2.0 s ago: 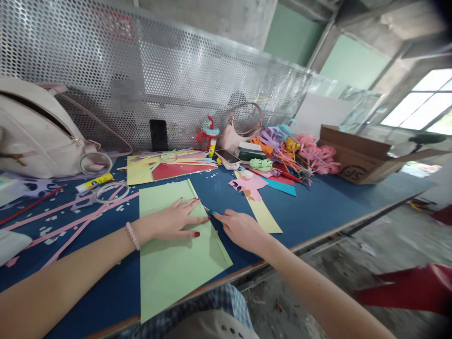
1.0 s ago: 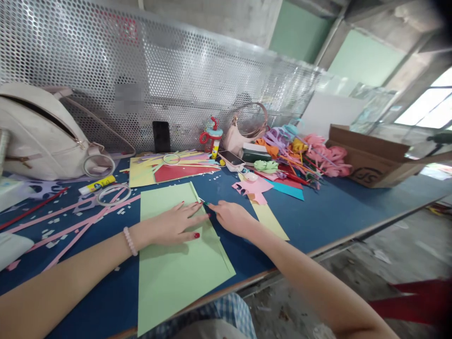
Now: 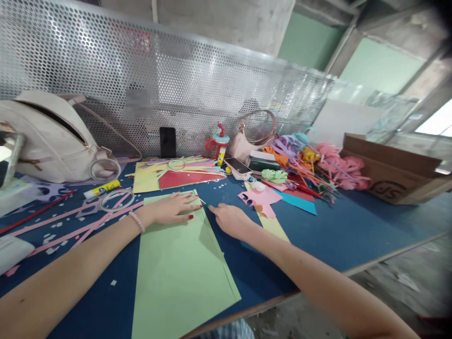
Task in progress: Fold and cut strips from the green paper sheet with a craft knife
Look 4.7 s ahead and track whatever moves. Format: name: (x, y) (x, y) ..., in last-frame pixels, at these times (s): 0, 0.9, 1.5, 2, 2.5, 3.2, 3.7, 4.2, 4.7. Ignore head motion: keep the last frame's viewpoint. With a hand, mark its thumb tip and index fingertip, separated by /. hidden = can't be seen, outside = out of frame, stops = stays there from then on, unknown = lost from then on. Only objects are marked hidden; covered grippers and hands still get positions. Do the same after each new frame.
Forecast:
green craft knife: (208, 206) (206, 194) (214, 193) stops
thin green paper strip: (219, 250) (219, 250) (227, 226) (202, 207) (190, 205) (175, 156) (166, 168) (164, 169) (157, 169)
curled green paper loop: (176, 165) (176, 165) (176, 165) (176, 165) (176, 165) hidden hidden (186, 153) (173, 166)
left hand: (193, 218)/(202, 207) (194, 218)/(202, 209) (190, 210)/(189, 207) (186, 208)/(185, 205) (177, 192)/(174, 194) (152, 175)/(151, 175) (153, 177)/(151, 176) (156, 180)/(155, 179) (162, 186)/(161, 180)
right hand: (220, 214)/(210, 207) (214, 200)/(206, 195) (219, 200)/(213, 195) (208, 203)/(208, 203) (216, 198)/(210, 198) (181, 155)/(185, 150) (178, 168)/(181, 163) (182, 162)/(183, 159) (176, 159)/(174, 156)

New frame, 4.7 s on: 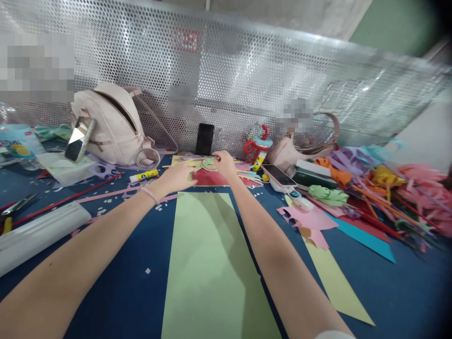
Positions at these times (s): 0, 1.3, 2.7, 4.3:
green paper sheet: (210, 254) (223, 220) (226, 215) (223, 215)
left hand: (197, 183)/(196, 177) (219, 209)/(219, 206) (211, 282)/(200, 269) (192, 275)/(194, 273)
right hand: (213, 157)/(211, 154) (269, 198)/(259, 198) (218, 263)/(223, 269) (205, 255)/(210, 262)

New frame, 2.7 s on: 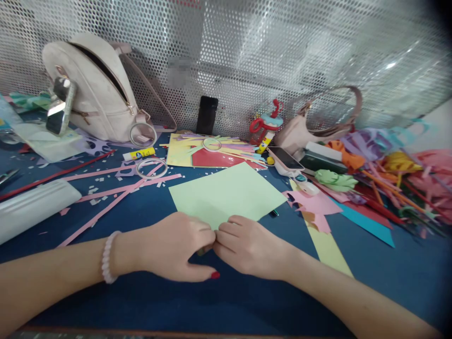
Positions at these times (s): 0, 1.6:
left hand: (211, 264)/(199, 251) (191, 256)/(193, 254)
right hand: (218, 245)/(223, 251) (205, 237)/(210, 244)

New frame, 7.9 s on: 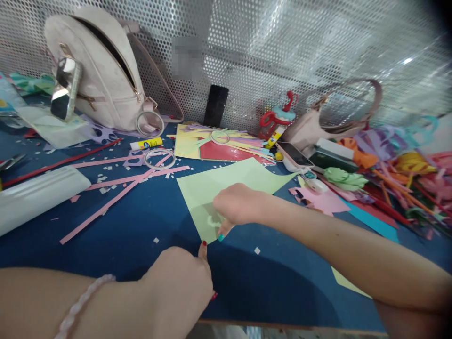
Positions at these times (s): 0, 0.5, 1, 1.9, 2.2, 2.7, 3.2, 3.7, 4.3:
green paper sheet: (230, 191) (229, 192) (230, 193) (226, 193) (229, 196) (229, 196) (229, 196) (229, 195) (235, 227)
right hand: (221, 239)/(233, 222) (243, 229)/(254, 212) (265, 215)/(268, 212) (233, 223)/(239, 213) (256, 222)/(264, 214) (280, 222)/(292, 216) (295, 221)/(314, 217) (298, 206)/(295, 207) (290, 174)/(277, 169)

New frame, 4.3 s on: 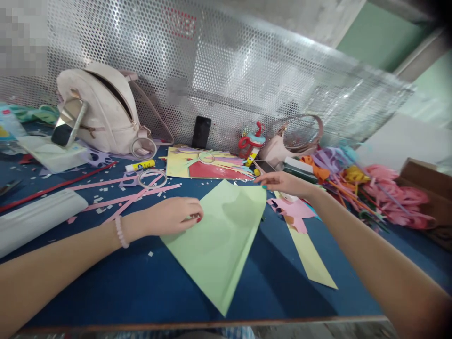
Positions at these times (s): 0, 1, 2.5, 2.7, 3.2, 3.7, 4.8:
green paper sheet: (220, 234) (199, 239) (200, 232) stops
green craft knife: hidden (250, 203) hidden outside outside outside (256, 334)
left hand: (197, 217)/(199, 221) (201, 238)/(215, 226) (232, 330)/(254, 298) (231, 337)/(252, 302) outside/(255, 305) (229, 336)/(248, 289) (234, 329)/(247, 290)
right hand: (261, 186)/(252, 183) (257, 209)/(249, 199) unknown

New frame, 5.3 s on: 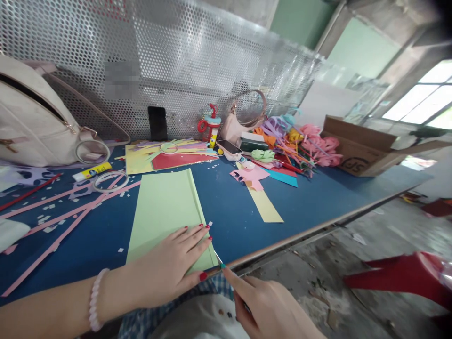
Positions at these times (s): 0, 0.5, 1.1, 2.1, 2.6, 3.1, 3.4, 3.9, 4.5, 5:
green craft knife: (224, 267) (224, 259) (224, 249) (214, 224) (210, 215) (208, 209) (206, 204) (204, 199) (204, 195) (201, 189)
right hand: (244, 297)/(221, 272) (246, 289)/(220, 263) (246, 271)/(221, 252) (232, 238)/(212, 228) (226, 227)/(210, 220) (221, 218)/(208, 211) (217, 212)/(206, 205) (212, 206)/(203, 200) (207, 200)/(200, 194) (205, 194)/(197, 189)

